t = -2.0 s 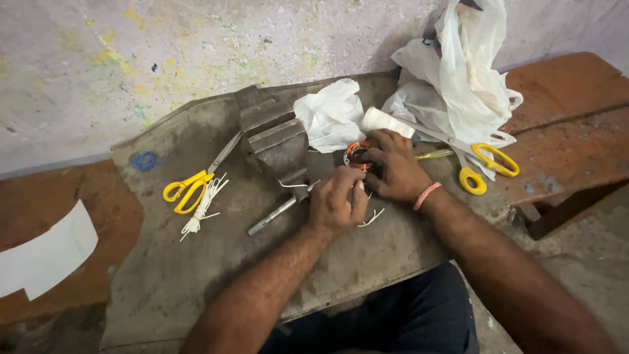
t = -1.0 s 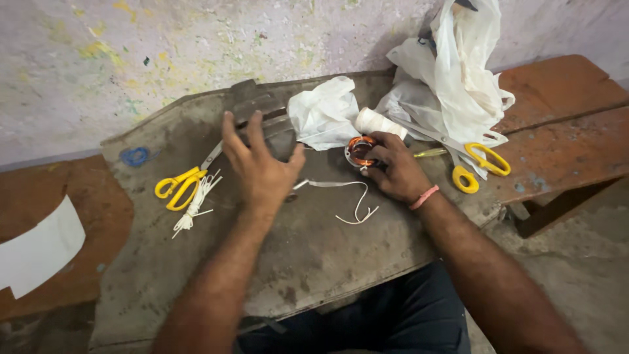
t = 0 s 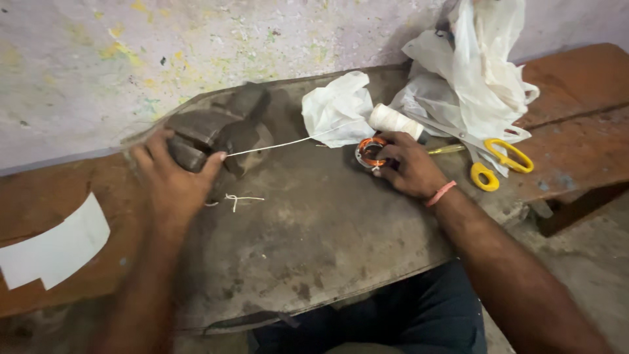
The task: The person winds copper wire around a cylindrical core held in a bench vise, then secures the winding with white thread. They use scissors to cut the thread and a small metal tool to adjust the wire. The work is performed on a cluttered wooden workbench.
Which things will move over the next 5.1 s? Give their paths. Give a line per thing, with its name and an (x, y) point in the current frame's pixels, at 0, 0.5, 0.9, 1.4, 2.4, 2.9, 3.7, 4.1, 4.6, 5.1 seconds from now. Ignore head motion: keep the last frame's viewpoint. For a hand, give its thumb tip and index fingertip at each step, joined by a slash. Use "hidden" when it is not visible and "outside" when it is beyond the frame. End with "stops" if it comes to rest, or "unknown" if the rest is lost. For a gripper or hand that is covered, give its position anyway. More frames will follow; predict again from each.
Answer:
metal bench vise: (208, 138) (176, 148) stops
copper-wound stator core: (371, 152) (345, 154) (323, 157) (322, 165) (332, 163) (329, 162) (331, 164) (337, 162) (331, 163) (329, 162)
left hand: (220, 157)/(166, 129) (281, 173)/(262, 147) (315, 141)/(320, 129) (321, 150)/(319, 131) (323, 143)/(328, 130) (321, 140)/(325, 143) (322, 140)/(327, 144) (325, 139)/(328, 147) (320, 139)/(326, 145) (320, 140)/(326, 143)
right hand: (377, 174)/(376, 158) (360, 171)/(347, 154) (343, 170)/(328, 158) (357, 141)/(358, 129) (352, 183)/(342, 161) (352, 183)/(340, 166) (338, 176)/(334, 170) (339, 177)/(332, 169) (352, 168)/(345, 161) (345, 174)/(336, 163)

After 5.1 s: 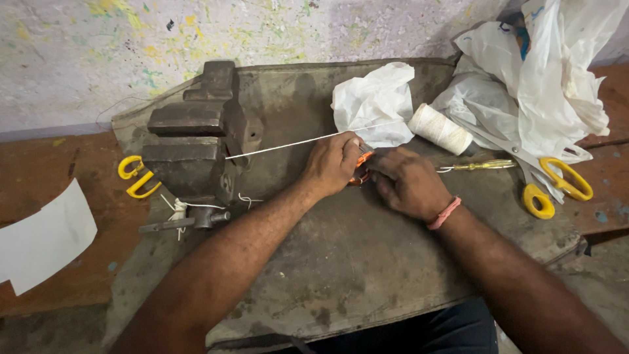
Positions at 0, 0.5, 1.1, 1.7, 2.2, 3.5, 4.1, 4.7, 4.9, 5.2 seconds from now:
white insulation sheet: (47, 238) (47, 238) (47, 238) (47, 238) (47, 238) (18, 234) (416, 55) (408, 84) (382, 67) (366, 47)
left hand: (355, 140)/(359, 144) (356, 141)/(361, 141) (354, 142)/(359, 144) (357, 143)/(358, 149) (357, 142)/(356, 120) (102, 209)/(75, 206) (369, 125)/(370, 120) (377, 126)/(380, 120) (360, 110)/(361, 103) (345, 102)/(346, 96)
right hand: (379, 182)/(372, 168) (380, 191)/(370, 168) (387, 194)/(371, 169) (391, 197)/(370, 172) (392, 171)/(378, 144) (384, 177)/(370, 143) (391, 169)/(383, 149) (472, 161)/(483, 149) (535, 177)/(550, 163) (534, 199)/(546, 162)

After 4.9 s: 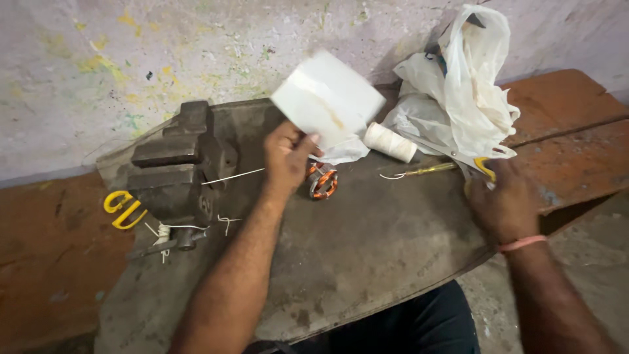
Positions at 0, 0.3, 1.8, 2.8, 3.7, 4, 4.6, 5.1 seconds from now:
white insulation sheet: (327, 98) (311, 84) (309, 66) (330, 70) (329, 74) (326, 75) (329, 74) (334, 71)
large yellow-handled scissors: (472, 167) (471, 172) (387, 193) (361, 174) stops
left hand: (315, 135)/(315, 129) (301, 130)/(302, 124) (302, 98)/(300, 91) (312, 110)/(306, 95) stops
right hand: (469, 177)/(479, 163) (476, 196)/(480, 163) (414, 219)/(382, 183) (374, 208)/(357, 168) stops

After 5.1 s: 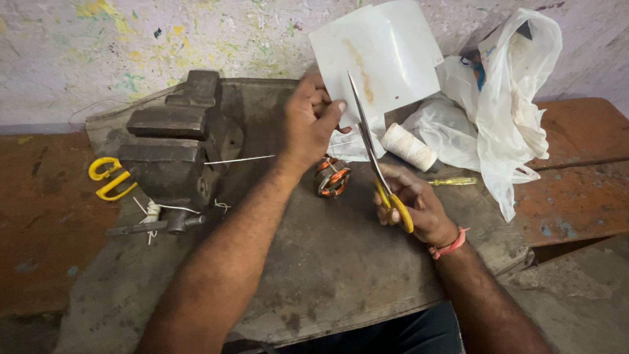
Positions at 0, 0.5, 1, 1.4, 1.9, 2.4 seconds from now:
white insulation sheet: (374, 59) (367, 62) (381, 87) (376, 86) (357, 92) (383, 113)
left hand: (340, 104)/(337, 83) (340, 103)/(336, 87) (356, 122)/(353, 87) (337, 102)/(332, 70) (340, 105)/(337, 74) (362, 122)/(363, 96)

